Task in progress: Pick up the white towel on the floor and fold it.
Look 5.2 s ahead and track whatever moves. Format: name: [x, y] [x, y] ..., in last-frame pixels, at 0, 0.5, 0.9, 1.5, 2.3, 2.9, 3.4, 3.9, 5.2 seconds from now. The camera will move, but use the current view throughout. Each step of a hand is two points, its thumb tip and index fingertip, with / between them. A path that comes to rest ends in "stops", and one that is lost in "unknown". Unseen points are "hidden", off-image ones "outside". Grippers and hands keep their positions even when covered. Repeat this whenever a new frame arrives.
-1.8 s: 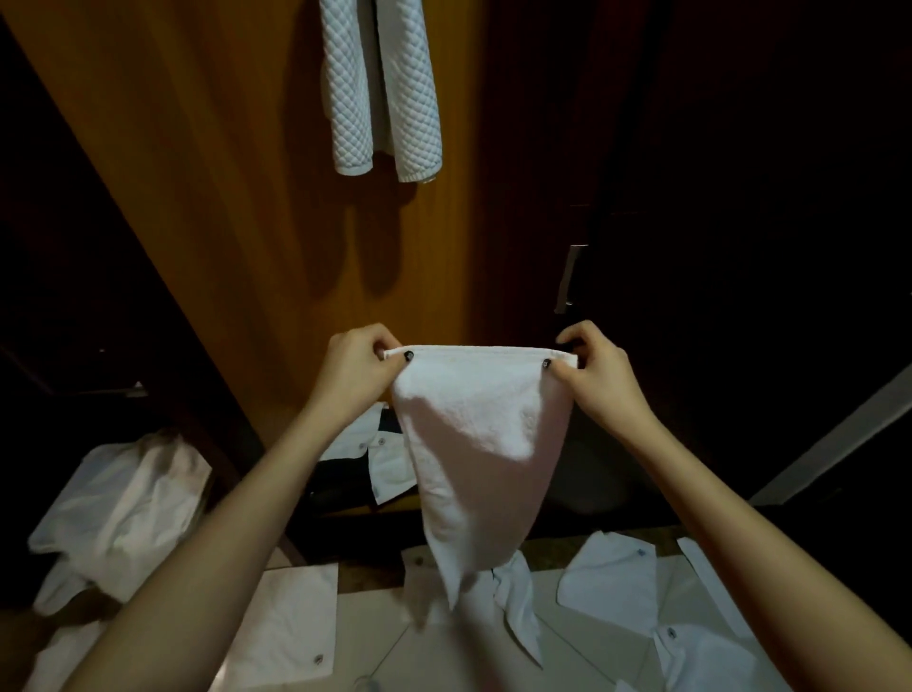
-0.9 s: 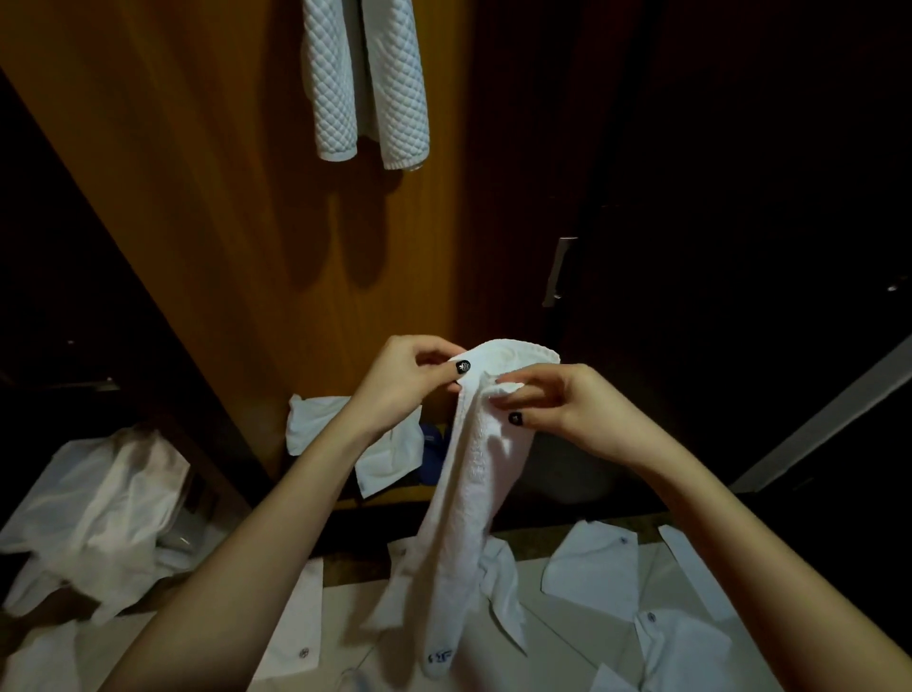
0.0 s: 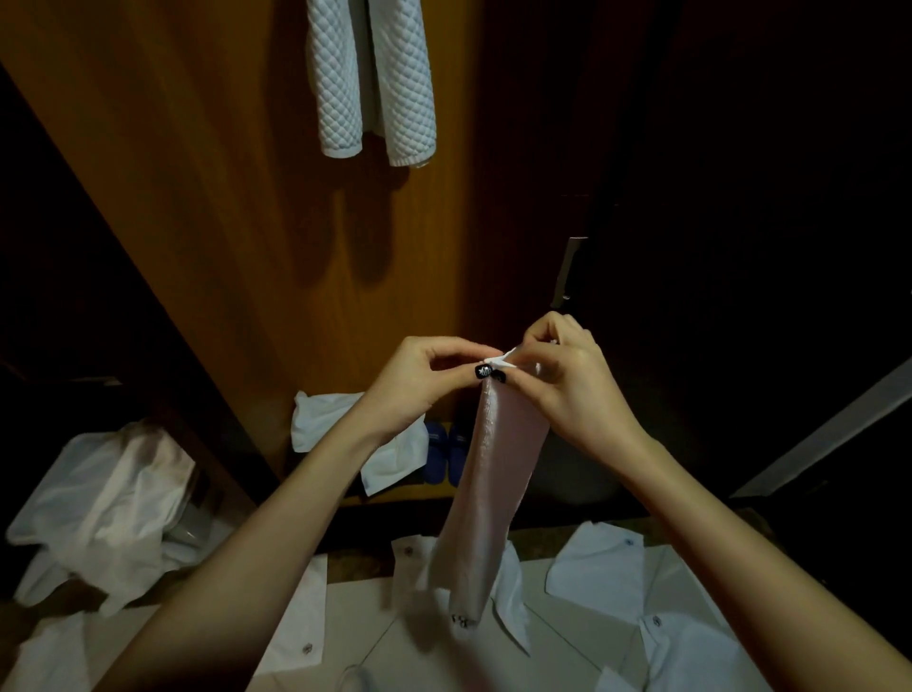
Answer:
white terry towel with dark logo: [492, 485] [491, 490] [498, 474] [506, 463] [523, 389] [525, 357] [526, 373] [519, 408] [538, 391]
left hand: [493, 365]/[506, 349] [505, 369]/[515, 359] [493, 355]/[510, 352] [470, 335]/[486, 333] [511, 334]/[506, 312] [499, 331]/[484, 356] [518, 329]/[494, 302] [506, 270]/[515, 252] [495, 378]/[511, 379]
right hand: [498, 370]/[500, 361] [508, 377]/[515, 376] [510, 370]/[517, 378] [540, 376]/[555, 378] [567, 248]/[574, 256] [565, 164]/[568, 155] [600, 148]/[589, 142] [587, 231]/[546, 276] [567, 272]/[558, 261]

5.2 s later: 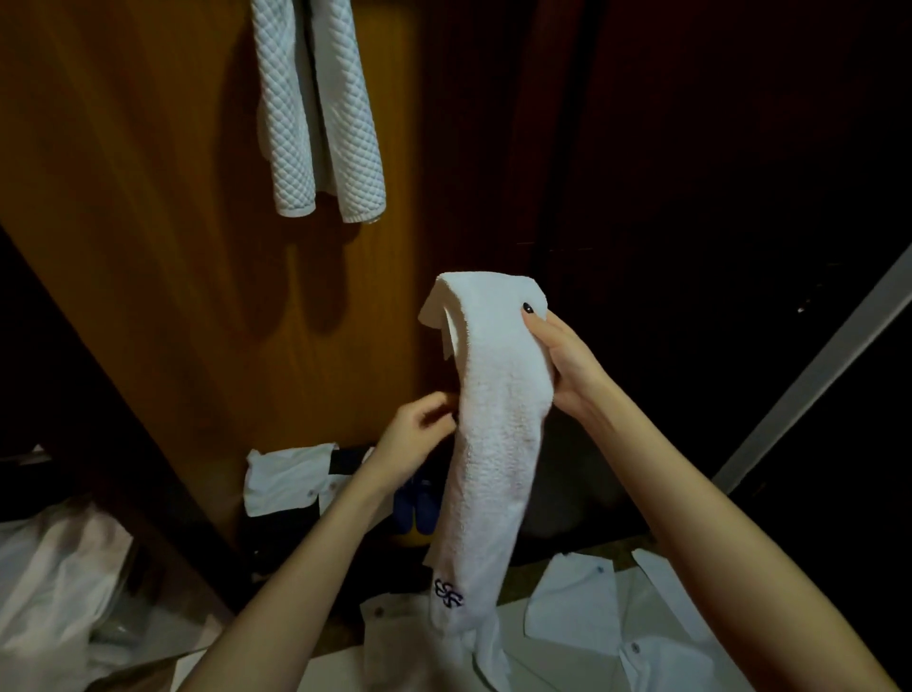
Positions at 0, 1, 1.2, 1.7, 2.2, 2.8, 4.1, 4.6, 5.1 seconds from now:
white terry towel with dark logo: [499, 421] [514, 415] [512, 420] [518, 430] [509, 436] [487, 388] [434, 259] outside outside
left hand: [458, 413]/[473, 412] [484, 343]/[479, 332] [472, 347]/[486, 334] [505, 360]/[516, 379] [488, 363]/[486, 361] [464, 372]/[437, 334] [385, 309]/[376, 296] outside outside
right hand: [514, 312]/[505, 302] [536, 286]/[519, 280] [541, 294]/[517, 296] [538, 307]/[510, 309] [529, 311]/[514, 296] [506, 306]/[503, 265] [552, 200]/[543, 175] outside outside

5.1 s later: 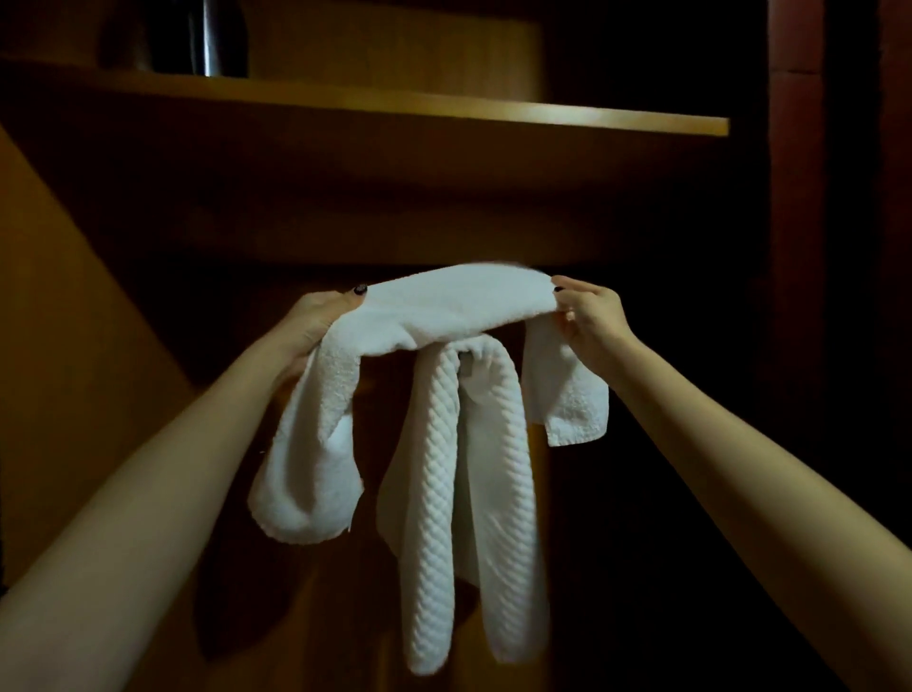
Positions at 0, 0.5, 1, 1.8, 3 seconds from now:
white terry towel with dark logo: [442, 302] [439, 323] [384, 391] [392, 402] [401, 373]
left hand: [369, 290]/[368, 309] [372, 325]/[369, 320] [394, 333]/[397, 329] [416, 339]/[415, 331] [394, 414]/[383, 381]
right hand: [554, 307]/[554, 286] [527, 337]/[524, 331] [530, 335]/[527, 346] [460, 318]/[458, 320] [432, 314]/[431, 332]

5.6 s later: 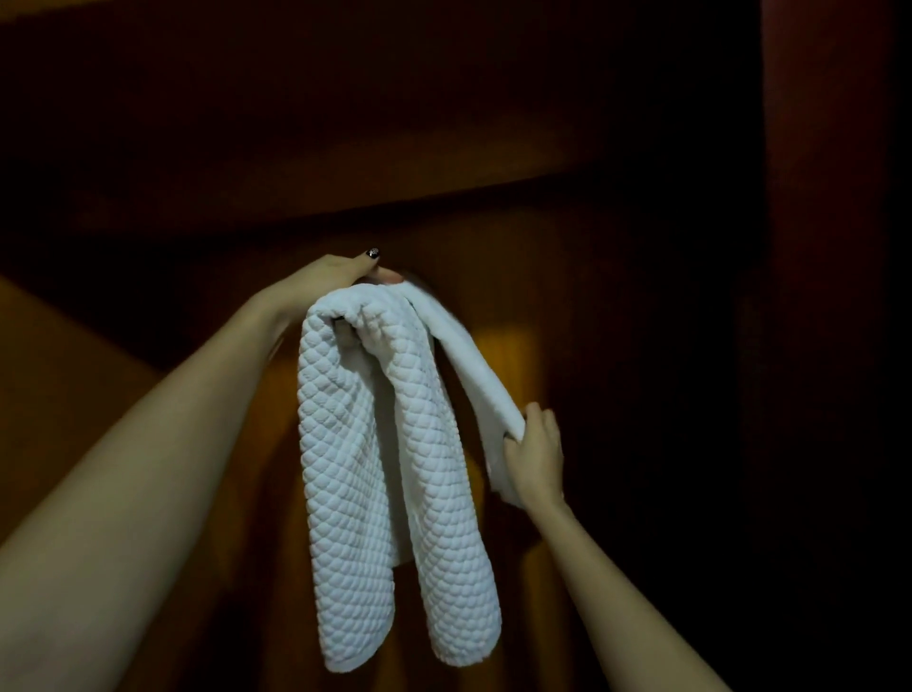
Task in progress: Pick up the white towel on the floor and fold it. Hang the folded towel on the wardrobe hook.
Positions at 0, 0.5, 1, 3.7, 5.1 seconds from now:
white terry towel with dark logo: [473, 371] [468, 378] [461, 387] hidden hidden

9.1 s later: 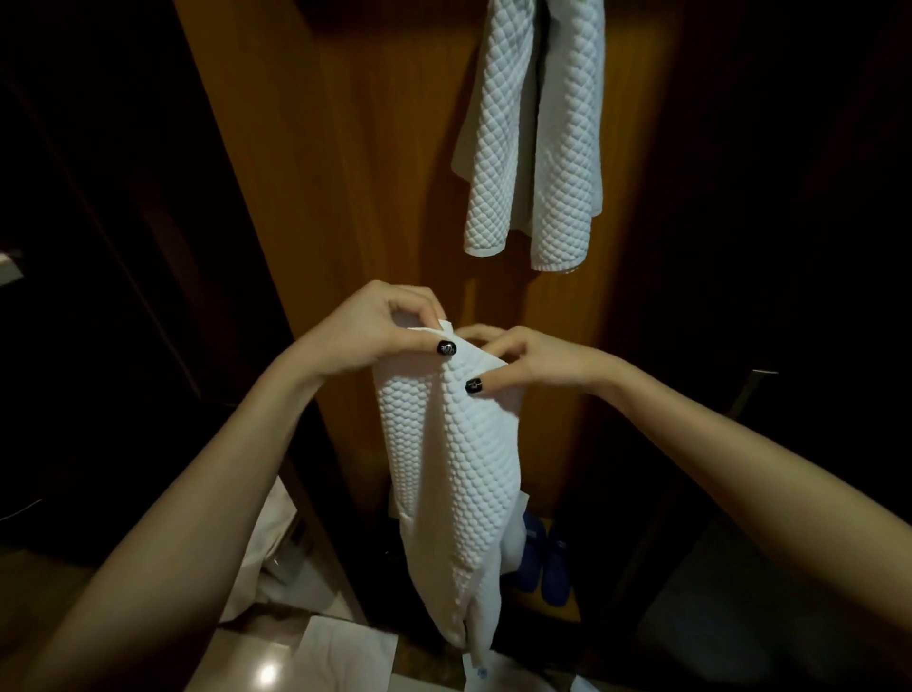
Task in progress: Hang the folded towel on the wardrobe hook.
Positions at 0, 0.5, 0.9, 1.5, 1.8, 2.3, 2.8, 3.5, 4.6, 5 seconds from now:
white waffle-textured towel: [456, 478] [437, 502] [450, 510] [534, 483] [525, 498] [478, 484] [528, 484] [535, 527] [445, 513] [464, 488]
left hand: [454, 348]/[445, 350] [421, 357]/[391, 365] [456, 401]/[465, 375] [535, 376]/[532, 378] [524, 360]/[521, 364] [481, 379]/[461, 366] [481, 372]/[460, 366] [515, 392]/[517, 384] [431, 341]/[403, 351] [423, 304]/[393, 309]
right hand: [467, 389]/[456, 389] [470, 394]/[499, 418] [453, 381]/[482, 393] [573, 367]/[599, 391] [593, 366]/[605, 380] [559, 350]/[576, 364] [579, 339]/[571, 333] [600, 356]/[591, 365] [491, 337]/[501, 348] [494, 300]/[502, 306]

